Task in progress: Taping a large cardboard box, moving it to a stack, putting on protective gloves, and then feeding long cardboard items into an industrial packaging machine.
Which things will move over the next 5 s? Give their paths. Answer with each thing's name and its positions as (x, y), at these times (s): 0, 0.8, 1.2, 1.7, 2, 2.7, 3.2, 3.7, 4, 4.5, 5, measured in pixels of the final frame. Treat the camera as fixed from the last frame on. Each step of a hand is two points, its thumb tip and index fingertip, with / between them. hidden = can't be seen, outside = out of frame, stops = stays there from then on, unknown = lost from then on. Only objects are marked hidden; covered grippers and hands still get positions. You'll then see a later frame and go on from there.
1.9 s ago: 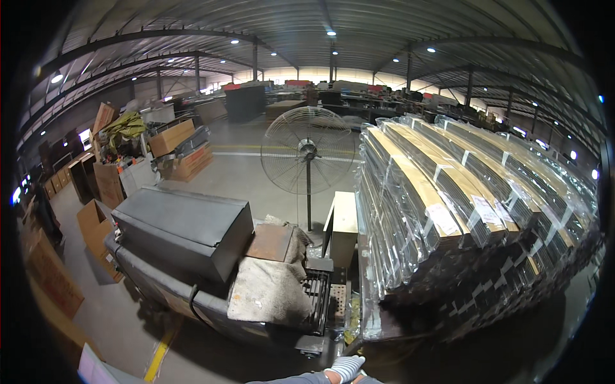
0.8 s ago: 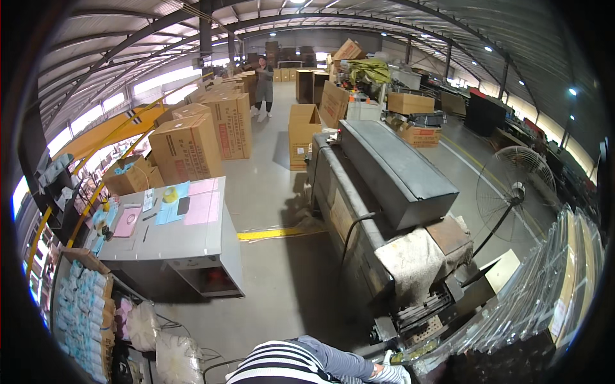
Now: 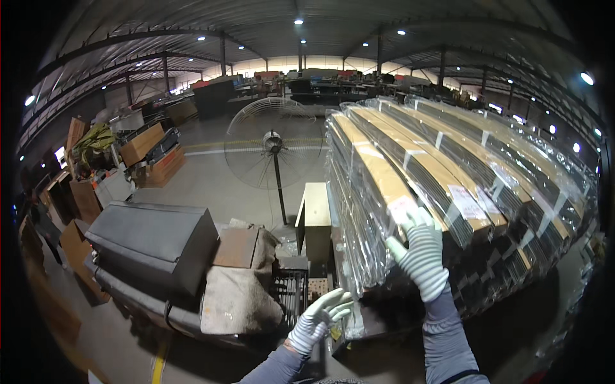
long plastic-wrapped cardboard pack: (377, 168) (346, 215) (358, 231) (358, 274) (355, 322) (312, 350) (287, 335) (296, 331) (284, 309) (288, 304) hidden
long plastic-wrapped cardboard pack: hidden (355, 166) (379, 206) (385, 254) (380, 301) (324, 333) (298, 314) (308, 311) (285, 285) (285, 285) hidden
long plastic-wrapped cardboard pack: hidden hidden hidden (361, 183) (361, 183) (361, 183) (361, 183) (361, 183) (361, 183) (363, 186) (340, 232)
left hand: (326, 302)/(343, 290) (339, 224)/(345, 218) (368, 255)/(371, 247) (395, 323)/(391, 312) (397, 358)/(392, 347) (352, 366)/(353, 354) (309, 349)/(308, 337) (291, 331)/(301, 331) (267, 316)/(277, 318) (349, 265)/(360, 263) (341, 253)/(346, 249)
right hand: (395, 242)/(403, 216) (393, 253)/(397, 236) (422, 338)/(450, 295) (449, 363)/(466, 327) (451, 379)/(460, 347) (403, 362)/(403, 345) (347, 333)/(346, 322) (328, 328)/(319, 306) (305, 283)/(304, 268) (385, 267)/(396, 244) (378, 269)/(388, 247)

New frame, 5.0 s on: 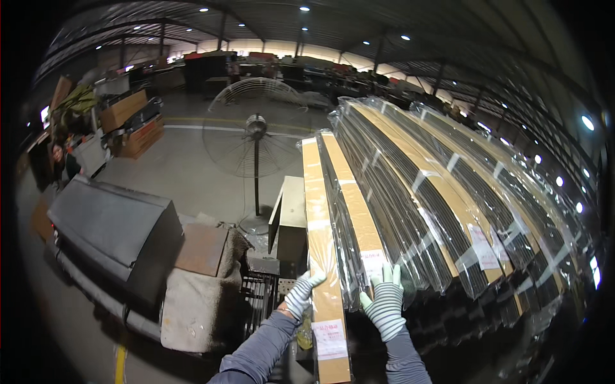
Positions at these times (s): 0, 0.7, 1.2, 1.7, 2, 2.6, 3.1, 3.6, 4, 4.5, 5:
long plastic-wrapped cardboard pack: (322, 245) (338, 302) (321, 379) (295, 365) (278, 354) (273, 332) (263, 306) hidden hidden hidden hidden
long plastic-wrapped cardboard pack: (356, 204) (394, 336) outside outside (297, 355) (266, 306) (268, 292) hidden hidden hidden hidden
long plastic-wrapped cardboard pack: hidden (353, 216) (353, 216) (353, 216) (353, 216) (353, 216) (356, 212) (352, 215) (353, 217) (321, 249) (323, 274)
long plastic-wrapped cardboard pack: hidden hidden hidden hidden hidden hidden hidden hidden hidden (349, 232) (351, 266)
left hand: (324, 275)/(329, 268) (376, 353)/(368, 342) outside (316, 376)/(321, 369) (302, 373)/(292, 357) (239, 326)/(248, 322) outside/(387, 370) (323, 309)/(319, 293) (317, 278)/(320, 272) (317, 259)/(320, 259) (337, 313)/(334, 305)
right hand: (363, 296)/(378, 272) outside/(435, 375) outside (400, 382)/(403, 371) (370, 368)/(375, 354) (311, 325)/(307, 307) (359, 291)/(373, 264) (352, 296)/(370, 264) (353, 294)/(366, 270) (347, 299)/(364, 278) (371, 356)/(385, 342)

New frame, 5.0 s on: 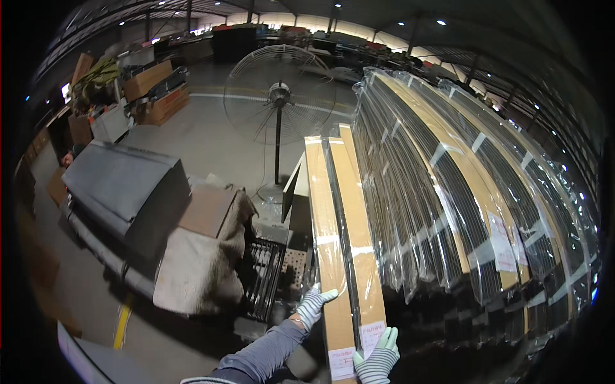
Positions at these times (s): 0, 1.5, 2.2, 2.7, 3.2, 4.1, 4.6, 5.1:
long plastic-wrapped cardboard pack: (329, 250) (279, 336) (270, 325) (257, 285) hidden hidden hidden hidden
long plastic-wrapped cardboard pack: (360, 245) (297, 312) (282, 308) (275, 271) hidden hidden hidden hidden
long plastic-wrapped cardboard pack: (348, 142) (348, 142) (348, 142) (358, 197) (321, 226) (320, 292) (309, 362) (287, 342)
long plastic-wrapped cardboard pack: hidden hidden hidden hidden (341, 197) (342, 279) (322, 352) (298, 333)
left hand: (337, 293)/(336, 284) (272, 327)/(282, 323) (234, 306)/(246, 304) (278, 293)/(287, 298) (316, 265)/(322, 263) (341, 343)/(337, 335) outside/(351, 382) (302, 352)/(309, 351)
right hand: (363, 346)/(380, 333) (366, 365)/(361, 334) (310, 330)/(309, 308) (352, 280)/(366, 259) (339, 281)/(359, 263) (366, 367)/(377, 353) outside/(400, 372) (366, 362)/(362, 332)

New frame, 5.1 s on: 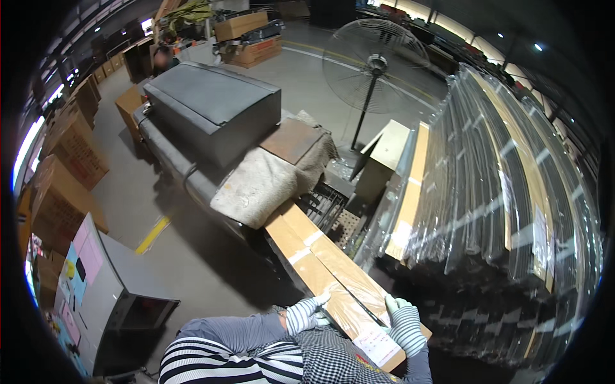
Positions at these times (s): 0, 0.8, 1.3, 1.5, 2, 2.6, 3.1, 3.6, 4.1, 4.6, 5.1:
long plastic-wrapped cardboard pack: (319, 280) (306, 267) (315, 233) hidden hidden hidden hidden hidden hidden hidden hidden
long plastic-wrapped cardboard pack: (341, 266) (323, 227) (344, 186) (344, 186) hidden hidden hidden hidden hidden hidden hidden
long plastic-wrapped cardboard pack: (412, 192) (412, 192) (415, 188) (412, 185) (379, 187) (355, 254) (333, 275) (316, 282) (308, 264) (314, 233) (319, 225)
long plastic-wrapped cardboard pack: hidden hidden hidden hidden (402, 189) (374, 264) (352, 268) (339, 268) (331, 249) (361, 225) (338, 204)
left hand: (326, 297)/(331, 299) (290, 253)/(296, 257) (337, 254)/(342, 261) (365, 235)/(365, 238) (358, 238)/(357, 228) (339, 326)/(342, 323) (340, 335)/(344, 330) (327, 293)/(333, 297) (313, 269)/(321, 271) (299, 232)/(299, 227) (374, 210)/(385, 215)
right hand: (378, 329)/(388, 296) (339, 274)/(345, 247) (380, 250)/(400, 236) (376, 245)/(399, 237) (370, 240)/(393, 234) (343, 352)/(369, 343) (345, 345)/(375, 328) (352, 305)/(368, 278) (338, 278)/(352, 250) (332, 211)/(338, 192) (512, 260)/(540, 244)

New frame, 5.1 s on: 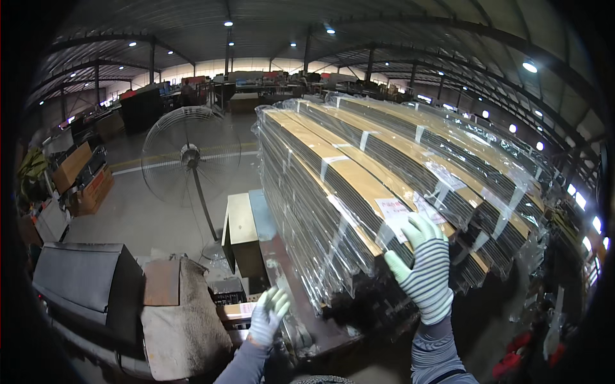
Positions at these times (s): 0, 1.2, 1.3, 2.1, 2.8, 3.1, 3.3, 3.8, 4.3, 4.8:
long plastic-wrapped cardboard pack: (346, 171) (281, 300) (280, 302) (291, 359) (267, 363) (255, 363) (253, 363) (253, 335) (234, 327) hidden
long plastic-wrapped cardboard pack: hidden (291, 286) (292, 291) (296, 339) (268, 343) (256, 338) (251, 339) (234, 311) (234, 311) hidden
long plastic-wrapped cardboard pack: hidden (315, 184) (315, 184) (315, 184) (315, 184) (315, 184) (315, 184) (309, 181) (295, 218) (276, 292)
long plastic-wrapped cardboard pack: hidden hidden hidden hidden hidden hidden hidden hidden (324, 219) (302, 202)
left hand: (265, 295)/(277, 289) (318, 339)/(309, 330) (322, 344)/(312, 335) (323, 372)/(325, 370) (249, 359)/(255, 354) (251, 365)/(243, 354) (227, 361)/(229, 353) (242, 338)/(254, 339) (272, 267)/(296, 263) (293, 326)/(302, 327)
right hand: (394, 255)/(409, 224) (347, 362)/(346, 347) (352, 366)/(352, 352) (372, 382)/(371, 354) (312, 356)/(300, 331) (295, 352)/(283, 328) (278, 351)/(263, 328) (340, 258)/(351, 236) (336, 296)/(342, 267) (328, 282)/(334, 258)

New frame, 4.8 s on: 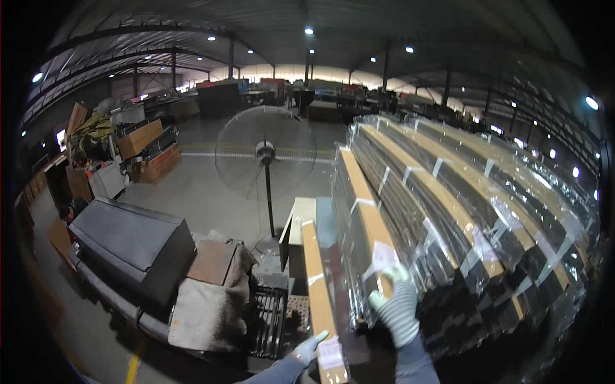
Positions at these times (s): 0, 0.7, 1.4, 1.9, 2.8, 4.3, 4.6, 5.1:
long plastic-wrapped cardboard pack: (319, 298) (321, 336) (304, 366) (286, 362) (274, 335) hidden hidden hidden
long plastic-wrapped cardboard pack: (370, 216) (340, 326) (318, 353) (291, 343) (275, 314) hidden hidden hidden
long plastic-wrapped cardboard pack: hidden (372, 223) (372, 223) (372, 223) (372, 223) (315, 294) (315, 300) (324, 329)
long plastic-wrapped cardboard pack: hidden hidden hidden hidden hidden (368, 224) (353, 252) (343, 323)
left hand: (325, 332)/(333, 335) outside (333, 383)/(336, 383) (277, 355)/(288, 354) (239, 327)/(250, 325) (317, 349)/(323, 347) (317, 351)/(325, 349) outside
right hand: (375, 298)/(387, 276) outside outside/(382, 375) (331, 364)/(331, 346) (284, 323)/(281, 302) (368, 300)/(380, 276) (348, 336)/(369, 312) outside

